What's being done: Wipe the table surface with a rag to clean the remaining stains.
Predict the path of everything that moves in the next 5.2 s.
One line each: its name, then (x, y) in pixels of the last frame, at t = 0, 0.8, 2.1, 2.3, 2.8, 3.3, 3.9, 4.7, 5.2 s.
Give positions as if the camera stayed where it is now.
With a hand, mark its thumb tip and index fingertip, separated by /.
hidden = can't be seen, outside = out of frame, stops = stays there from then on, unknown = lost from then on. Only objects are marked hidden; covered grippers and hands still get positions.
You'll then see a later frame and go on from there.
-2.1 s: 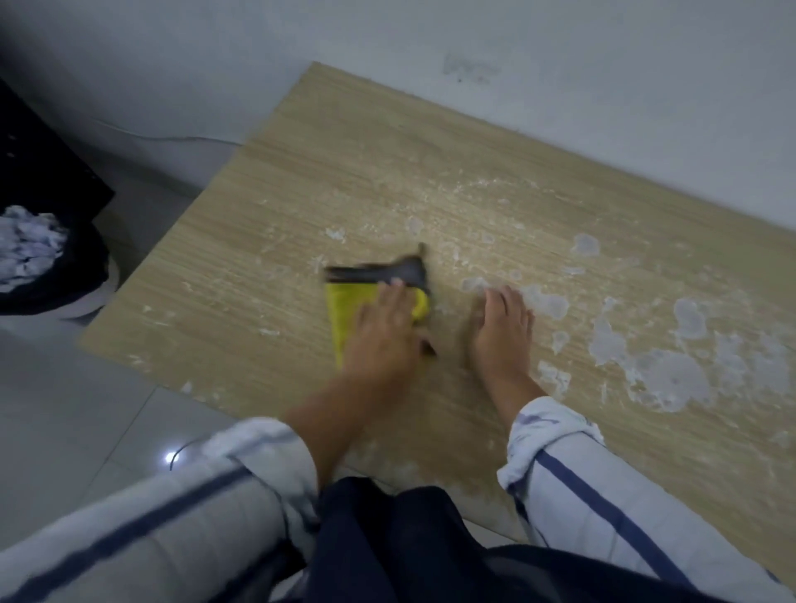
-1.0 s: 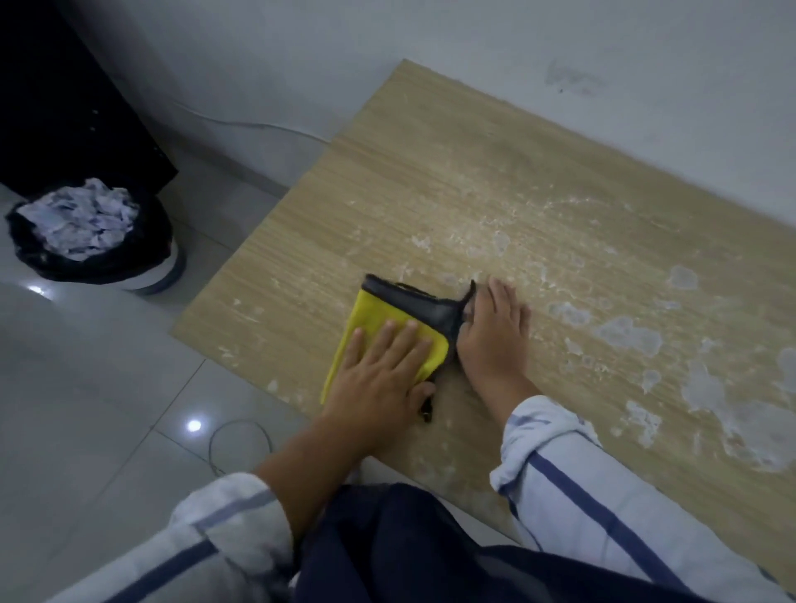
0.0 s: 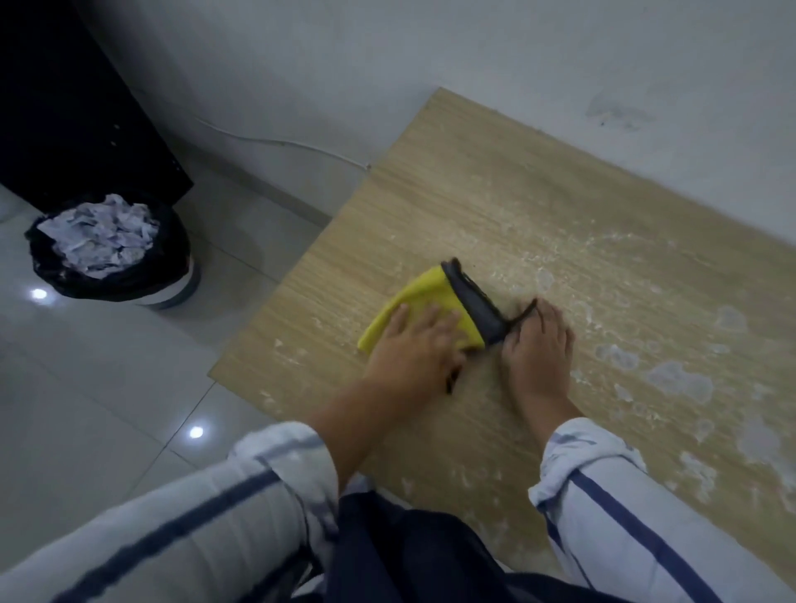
yellow and gray rag: (435, 311) (374, 224) (547, 213) (533, 201) (519, 160) (519, 152) (517, 215) (688, 266) (768, 311)
left hand: (460, 349)/(459, 333) (403, 241)/(395, 223) (572, 244)/(573, 216) (556, 236)/(562, 216) (546, 192)/(545, 171) (541, 170)/(538, 154) (549, 251)/(539, 230) (557, 264)/(553, 234) (597, 266)/(590, 232)
right hand: (520, 322)/(531, 307) (537, 310)/(541, 292) (616, 272)/(626, 252) (621, 269)/(628, 250) (606, 250)/(612, 232) (606, 246)/(609, 234) (608, 250)/(614, 230) (683, 252)/(683, 261) (751, 279)/(745, 298)

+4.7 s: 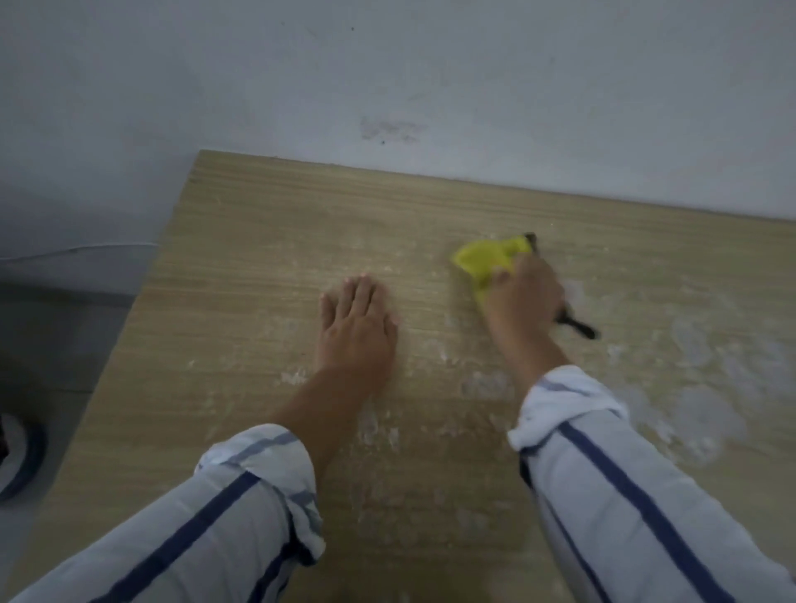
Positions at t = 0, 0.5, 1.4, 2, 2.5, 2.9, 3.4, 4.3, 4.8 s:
yellow and gray rag: (507, 267) (593, 272) (576, 221) (715, 364) (648, 438) (530, 472) (550, 530) outside outside
left hand: (390, 310)/(377, 276) (431, 294)/(413, 258) (463, 270)/(445, 237) (475, 325)/(461, 288) (469, 416)/(459, 368) (458, 469)/(448, 409) (445, 477)/(443, 424) (651, 486)/(642, 431) (697, 449)/(667, 397)
right hand: (496, 257)/(503, 261) (568, 249)/(572, 265) (560, 219)/(573, 207) (684, 371)/(718, 355) (616, 452)/(635, 419) (483, 487)/(501, 442) (506, 541)/(520, 502) outside outside

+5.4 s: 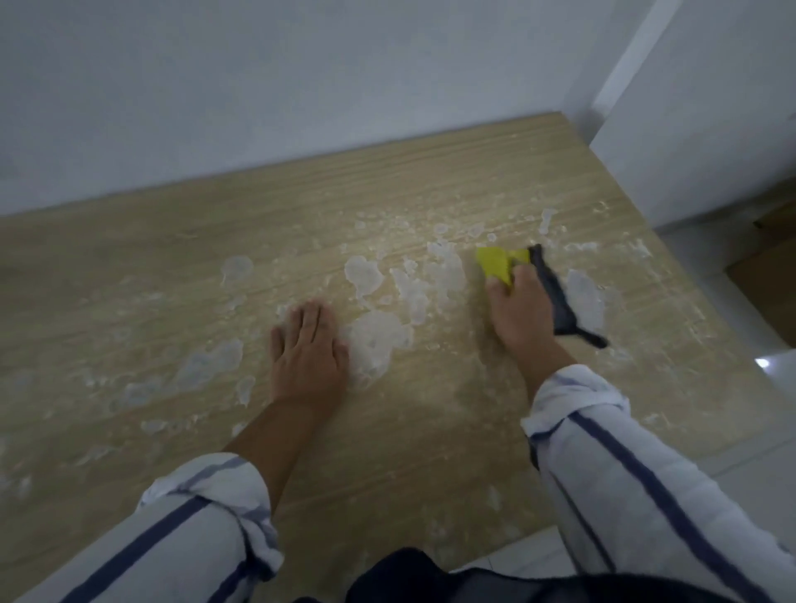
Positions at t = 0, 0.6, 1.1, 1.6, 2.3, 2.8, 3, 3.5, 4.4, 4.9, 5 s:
yellow and gray rag: (525, 281) (397, 245) (377, 234) (357, 193) (352, 173) (416, 164) (552, 151) (600, 198) (510, 307) (528, 363) (619, 352)
left hand: (337, 334)/(321, 299) (288, 302)/(277, 270) (254, 295)/(234, 266) (268, 257)/(249, 231) (297, 216)/(273, 195) (390, 211)/(369, 188) (409, 211)/(390, 186) (433, 227)/(415, 200) (451, 317)/(434, 282) (463, 369)/(446, 326) (463, 374)/(446, 330)
right hand: (498, 276)/(514, 265) (375, 259)/(387, 254) (354, 246)/(365, 245) (338, 199)/(352, 191) (331, 187)/(338, 164) (400, 185)/(403, 160) (528, 146)/(542, 144) (573, 201)/(584, 204) (490, 331)/(496, 296) (503, 395)/(510, 353) (586, 371)/(593, 361)

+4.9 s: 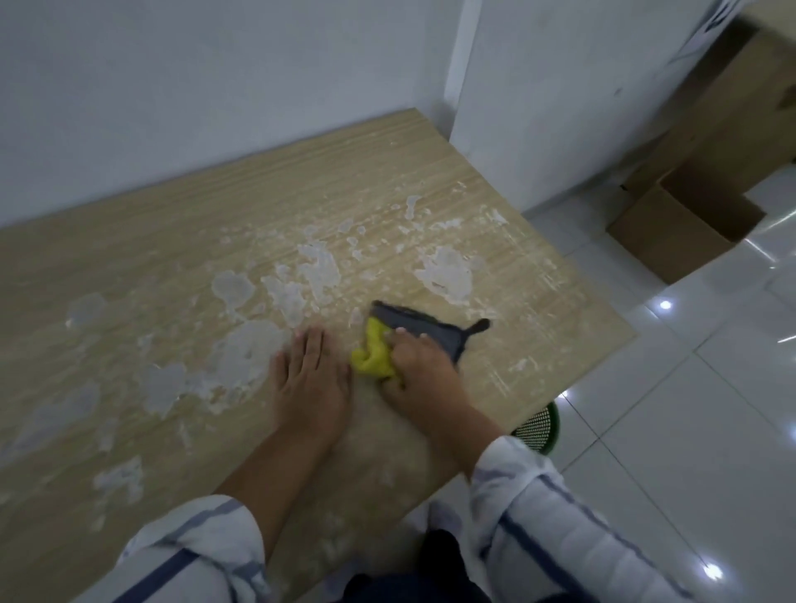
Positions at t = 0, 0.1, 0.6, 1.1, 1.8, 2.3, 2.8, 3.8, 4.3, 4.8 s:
yellow and gray rag: (404, 338) (482, 311) (526, 322) (563, 339) (542, 272) (524, 220) (505, 197) (406, 262) (384, 296) (266, 405)
left hand: (341, 358)/(320, 321) (342, 362)/(321, 324) (406, 371)/(380, 340) (449, 375)/(421, 343) (431, 358)/(402, 330) (389, 308)/(362, 283) (380, 269)/(353, 246) (389, 277)/(371, 281) (392, 286)/(364, 259) (280, 392)/(278, 398)
right hand: (385, 374)/(389, 333) (457, 334)/(465, 324) (508, 348)/(510, 321) (556, 368)/(551, 338) (517, 286)/(517, 274) (524, 232)/(527, 218) (489, 210)/(494, 200) (393, 291)/(391, 289) (418, 271)/(410, 268) (351, 330)/(334, 312)

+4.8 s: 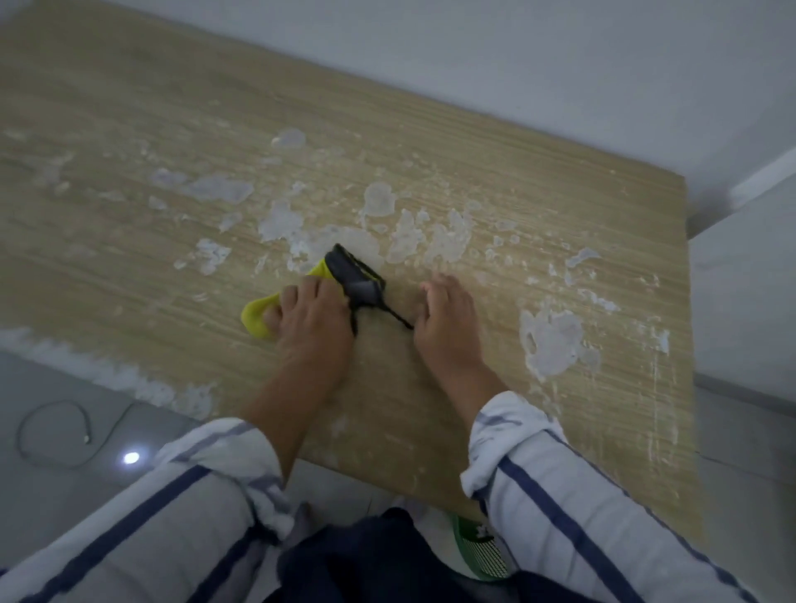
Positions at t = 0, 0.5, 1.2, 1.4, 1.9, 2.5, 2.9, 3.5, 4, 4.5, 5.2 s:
yellow and gray rag: (318, 292) (224, 271) (227, 291) (38, 304) outside (49, 284) (298, 371) (460, 362) (408, 289) (232, 222) outside
left hand: (333, 292)/(330, 297) (249, 267)/(249, 266) (276, 321)/(274, 289) (77, 310)/(61, 292) (32, 305)/(15, 294) (87, 288)/(67, 269) (300, 402)/(331, 355) (233, 333)/(232, 296) (268, 278)/(281, 253) (234, 163)/(247, 184) outside
right hand: (425, 303)/(427, 279) (421, 285)/(430, 258) (295, 268)/(310, 238) (297, 262)/(310, 243) (299, 264)/(310, 252) (319, 271)/(314, 249) (354, 294)/(350, 271) (444, 327)/(464, 314) (383, 252)/(402, 240) (197, 178)/(213, 158) outside

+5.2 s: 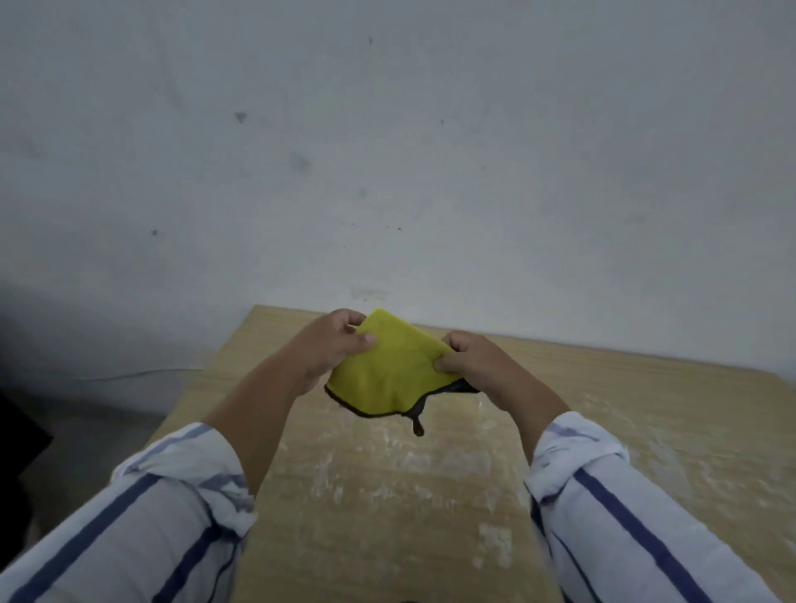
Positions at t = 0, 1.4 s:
yellow and gray rag: (391, 366) (289, 315)
left hand: (376, 335)/(376, 326) (258, 331)/(269, 325)
right hand: (438, 365)/(446, 362) (310, 334)/(303, 326)

